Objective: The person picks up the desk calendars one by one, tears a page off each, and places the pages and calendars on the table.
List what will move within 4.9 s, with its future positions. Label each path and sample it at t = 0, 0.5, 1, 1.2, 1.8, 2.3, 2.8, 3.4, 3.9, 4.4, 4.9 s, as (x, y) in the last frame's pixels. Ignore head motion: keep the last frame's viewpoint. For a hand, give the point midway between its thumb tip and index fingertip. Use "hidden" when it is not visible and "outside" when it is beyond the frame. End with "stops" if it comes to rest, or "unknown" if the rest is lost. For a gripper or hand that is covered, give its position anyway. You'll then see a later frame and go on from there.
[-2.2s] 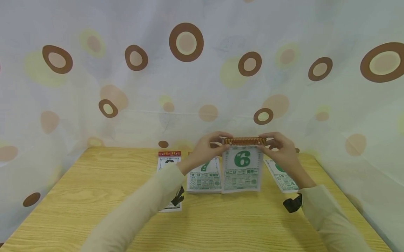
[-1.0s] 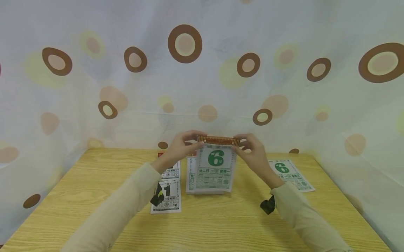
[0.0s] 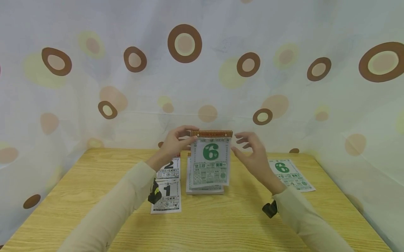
thin calendar page with green 6: (210, 162) (210, 161) (210, 160) (211, 160) (211, 160) (210, 161) (210, 160) (208, 160) (208, 159) (213, 155) (220, 154)
right hand: (237, 141) (222, 161) (211, 173) (209, 175) (207, 176) (207, 178) (208, 181) (213, 175) (222, 163) (233, 154) (241, 151)

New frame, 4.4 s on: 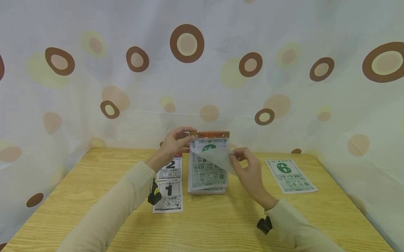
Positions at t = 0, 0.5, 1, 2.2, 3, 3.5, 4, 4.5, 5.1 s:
thin calendar page with green 6: (215, 155) (222, 154) (222, 153) (223, 153) (227, 154) (228, 155) (230, 156) stops
right hand: (235, 154) (243, 151) (244, 152) (246, 151) (250, 150) (251, 149) (253, 149) (255, 147) (257, 146)

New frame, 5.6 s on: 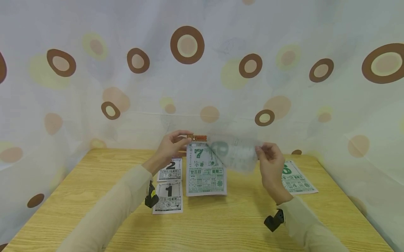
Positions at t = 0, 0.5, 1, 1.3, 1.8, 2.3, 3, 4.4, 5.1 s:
green-print tear-off calendar with orange binding: (207, 166) (206, 167) (207, 166) (206, 166) (205, 165) (205, 166) (202, 169) (200, 175) (198, 177)
thin calendar page with green 6: (234, 152) (234, 154) (232, 152) (228, 159) (228, 160) (230, 160) (238, 155) (246, 151) (247, 150)
left hand: (197, 137) (196, 138) (196, 136) (195, 136) (195, 135) (196, 136) (193, 138) (193, 142) (194, 144)
right hand: (260, 146) (260, 145) (255, 148) (248, 153) (246, 155) (249, 152) (259, 147) (266, 142) (266, 140)

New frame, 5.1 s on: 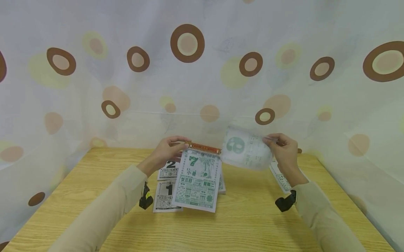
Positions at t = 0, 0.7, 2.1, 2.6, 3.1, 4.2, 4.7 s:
green-print tear-off calendar with orange binding: (198, 176) (194, 175) (212, 179) (217, 183) (219, 187) (226, 200) (231, 209)
thin calendar page with green 6: (247, 148) (254, 148) (265, 152) (260, 161) (253, 166) (250, 173) (250, 172)
left hand: (194, 143) (190, 142) (202, 147) (205, 152) (206, 157) (208, 174) (212, 184)
right hand: (267, 138) (273, 138) (278, 146) (267, 156) (259, 168) (250, 175) (251, 176)

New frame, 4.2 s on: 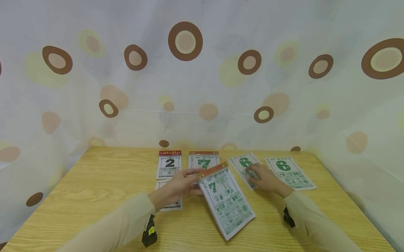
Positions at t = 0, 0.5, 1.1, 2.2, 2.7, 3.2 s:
green-print tear-off calendar with orange binding: (225, 199) (230, 208) (232, 214) (228, 220) (225, 216) (226, 216)
left hand: (207, 173) (211, 183) (210, 195) (205, 208) (202, 211) (201, 213)

